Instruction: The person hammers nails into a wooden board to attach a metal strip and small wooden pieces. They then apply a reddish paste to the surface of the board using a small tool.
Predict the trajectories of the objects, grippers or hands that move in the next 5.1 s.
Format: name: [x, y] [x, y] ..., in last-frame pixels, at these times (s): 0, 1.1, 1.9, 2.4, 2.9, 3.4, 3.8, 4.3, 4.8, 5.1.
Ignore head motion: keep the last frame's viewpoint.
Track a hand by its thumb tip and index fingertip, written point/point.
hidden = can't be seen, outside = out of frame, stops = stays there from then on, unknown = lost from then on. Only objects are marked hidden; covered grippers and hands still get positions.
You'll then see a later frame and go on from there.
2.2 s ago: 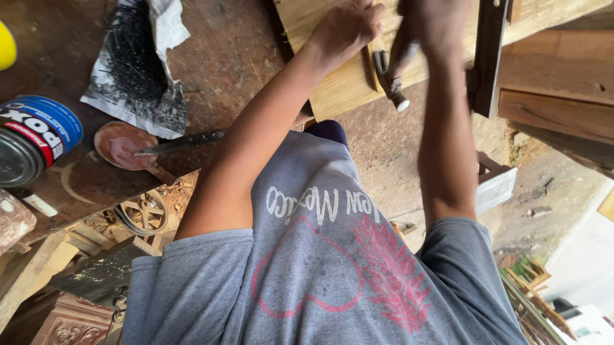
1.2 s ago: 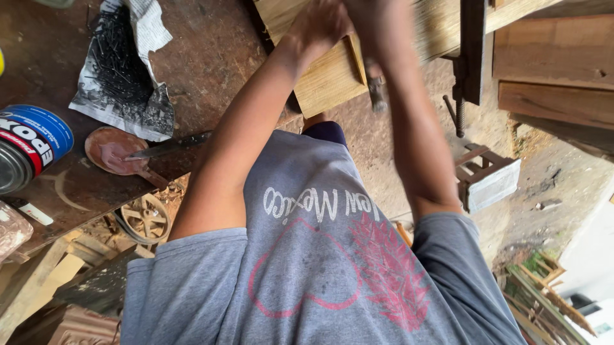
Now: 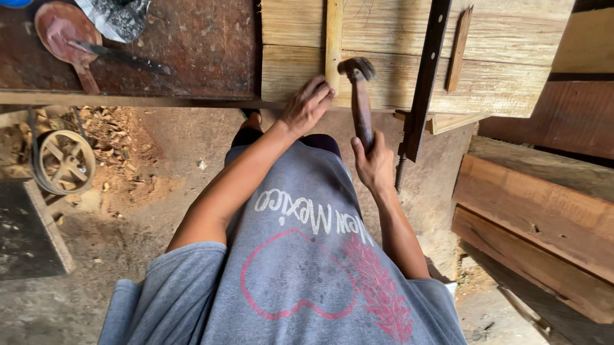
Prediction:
claw hammer with wooden handle: [361, 101] [376, 100] [361, 90] [388, 109] [384, 111] [374, 121] [381, 121] [383, 123] [369, 121] [362, 120]
left hand: [328, 98]/[332, 91] [333, 99]/[338, 92] [335, 97]/[338, 92] [260, 58]/[260, 62] outside outside outside [342, 79]/[346, 61] [337, 76]/[344, 53] [338, 77]/[344, 54]
right hand: [356, 138]/[370, 129] [365, 136]/[377, 129] [360, 127]/[374, 125] [372, 141]/[377, 145] [368, 147]/[371, 148] [361, 150]/[365, 153] [370, 152]/[368, 153] [374, 154]/[370, 158] [360, 155]/[362, 159] [351, 156]/[363, 150]

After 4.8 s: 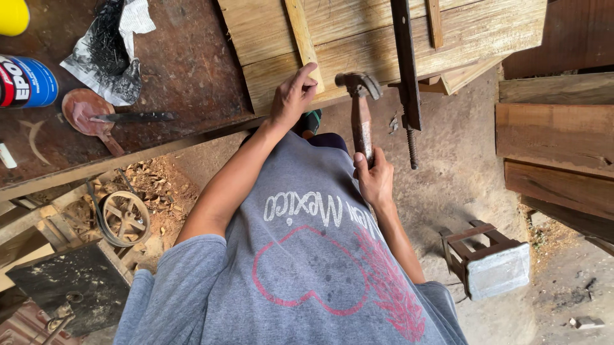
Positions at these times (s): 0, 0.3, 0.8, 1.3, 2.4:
claw hammer with wooden handle: [361, 115] [352, 117] [341, 121] [350, 118] [374, 115]
left hand: [314, 85]/[312, 63] [316, 85]/[312, 64] [317, 85]/[312, 63] [311, 49]/[305, 53] [303, 41]/[302, 53]
right hand: [356, 151]/[362, 154] [348, 155]/[359, 146] [340, 155]/[352, 149] [345, 154]/[356, 148] [358, 154]/[365, 153]

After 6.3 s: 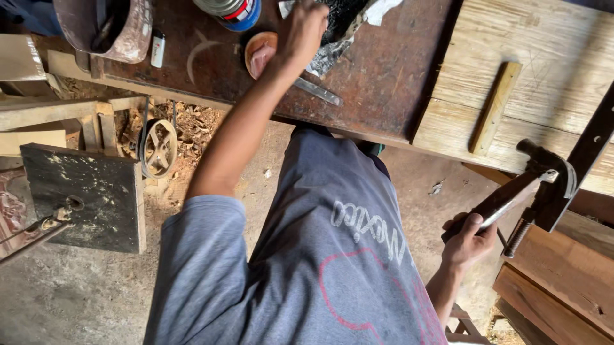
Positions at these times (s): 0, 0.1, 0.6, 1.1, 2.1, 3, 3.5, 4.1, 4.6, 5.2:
claw hammer with wooden handle: [507, 195] [510, 195] [504, 196] [513, 202] [517, 162] [511, 130] [505, 129] [524, 123] [529, 129] [513, 133]
small dark nail: hidden hidden hidden outside [477, 68] [477, 78] [481, 82] [485, 88] stops
left hand: [327, 20]/[324, 14] [327, 21]/[326, 15] [323, 11]/[324, 7] outside [471, 67]/[485, 64] [467, 72]/[510, 42] [480, 70]/[522, 41] [448, 132]/[449, 132] stops
right hand: [479, 213]/[473, 212] [480, 216]/[473, 215] [472, 213]/[464, 214] [485, 218]/[473, 218] [490, 194]/[490, 193] [487, 168]/[492, 165] [489, 165]/[491, 166] [496, 167]/[503, 165] [495, 167]/[497, 167] [489, 163]/[486, 168]

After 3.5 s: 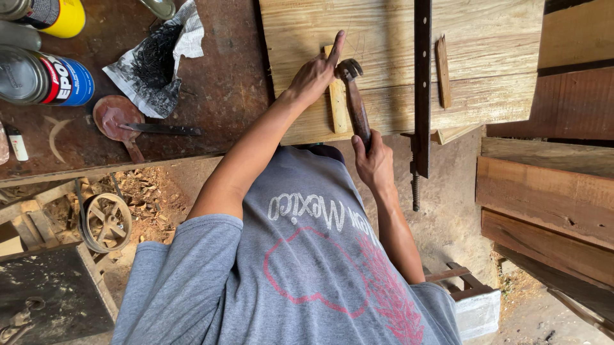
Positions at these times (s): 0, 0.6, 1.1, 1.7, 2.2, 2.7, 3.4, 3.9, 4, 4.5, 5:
claw hammer with wooden handle: [356, 103] [363, 93] [371, 97] [363, 105] [353, 101] [380, 92] [376, 123] [466, 172] [492, 178] [523, 108] [481, 66]
few small dark nails: hidden hidden hidden hidden hidden hidden hidden [144, 73] [143, 75] [246, 110] [355, 147]
left hand: [331, 63]/[340, 31] [330, 123]/[331, 122] [330, 123]/[329, 125] [329, 125]/[330, 126] [331, 123]/[333, 120] [326, 131]/[332, 122] [178, 73]/[179, 75] [154, 73]/[149, 69] [155, 72]/[150, 68] [151, 82]/[145, 78] [347, 140]/[344, 135]
right hand: [357, 137]/[365, 137] [360, 137]/[370, 133] [362, 138]/[368, 136] [357, 136]/[362, 140] [352, 133]/[361, 139] [367, 132]/[368, 137] [365, 151]/[364, 160] [445, 197]/[436, 188] [476, 201]/[462, 193] [486, 140]/[502, 138] [463, 103]/[476, 98]

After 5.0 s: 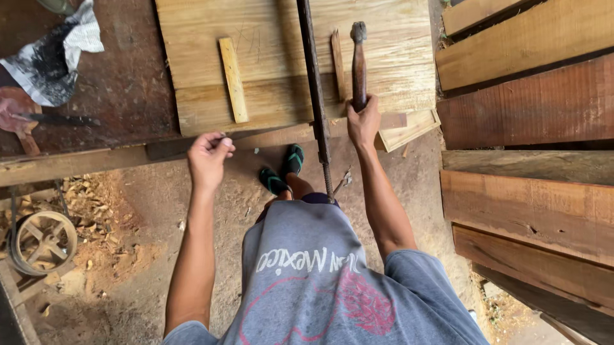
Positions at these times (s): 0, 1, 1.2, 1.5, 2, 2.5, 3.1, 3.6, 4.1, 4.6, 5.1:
claw hammer with wooden handle: [359, 67] [436, 85] [441, 80] [436, 76] [450, 88] [444, 87] [445, 89] [448, 84] [405, 73] [382, 68] [344, 67]
brown wooden strip with splintered end: [339, 65] [289, 89] [292, 93] [296, 100] [305, 92] [314, 84] stops
few small dark nails: [228, 144] [295, 60] [305, 64] [305, 66] [323, 49] stops
left hand: [227, 138]/[224, 134] [288, 53]/[288, 57] [299, 71]/[298, 67] [298, 68]/[298, 66] [320, 54]/[316, 48] [316, 88]/[305, 73] [308, 62]/[309, 66] [301, 67]/[300, 61] [310, 69]/[299, 56] stops
right hand: [350, 103]/[363, 98] [427, 117]/[437, 117] [431, 111]/[439, 115] [430, 108]/[437, 105] [444, 116]/[449, 115] [439, 115]/[444, 116] [441, 116]/[445, 116] [441, 112]/[445, 114] [408, 107]/[412, 102] [389, 101]/[394, 95] [357, 97]/[365, 89]

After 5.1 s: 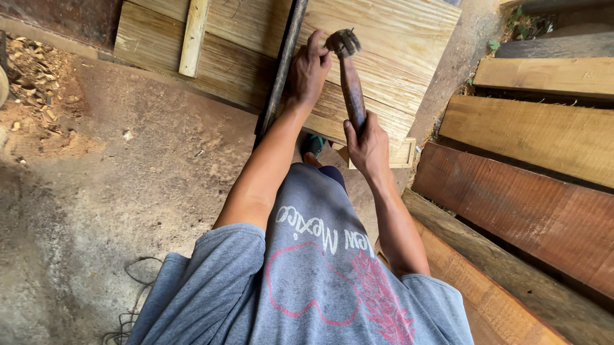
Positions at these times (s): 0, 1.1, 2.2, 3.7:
claw hammer with wooden handle: [351, 84] [344, 82] [347, 79] [397, 86]
left hand: [324, 53]/[319, 32] [311, 76]/[306, 71] [318, 73]/[312, 67] [317, 96]/[320, 72]
right hand: [347, 123]/[360, 118] [345, 121]/[357, 116] [353, 114]/[368, 112] [399, 138]/[409, 106]

